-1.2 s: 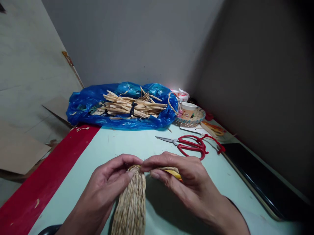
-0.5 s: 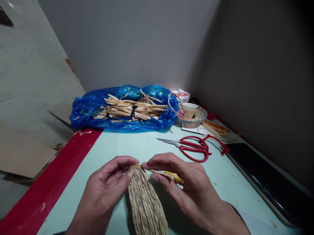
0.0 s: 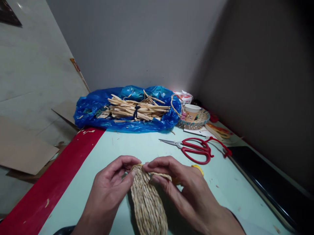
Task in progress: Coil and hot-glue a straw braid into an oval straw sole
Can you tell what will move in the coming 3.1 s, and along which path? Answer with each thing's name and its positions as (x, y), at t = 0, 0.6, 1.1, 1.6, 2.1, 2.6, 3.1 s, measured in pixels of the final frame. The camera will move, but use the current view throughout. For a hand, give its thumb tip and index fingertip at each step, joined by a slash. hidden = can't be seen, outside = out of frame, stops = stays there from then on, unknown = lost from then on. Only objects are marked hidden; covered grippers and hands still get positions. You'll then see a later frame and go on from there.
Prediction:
oval braided straw sole: (149, 202) (153, 200) (164, 201) (155, 201) (153, 214) (174, 224) hidden
left hand: (142, 167)/(139, 164) (146, 169)/(143, 168) (148, 173)/(145, 172) (143, 168)/(142, 167) (149, 176)/(141, 166) unknown
right hand: (156, 177)/(149, 170) (164, 169)/(163, 150) (163, 167)/(165, 145) (188, 178)/(184, 165) (156, 159)/(157, 167) (154, 166)/(147, 160) (197, 197)/(204, 198)

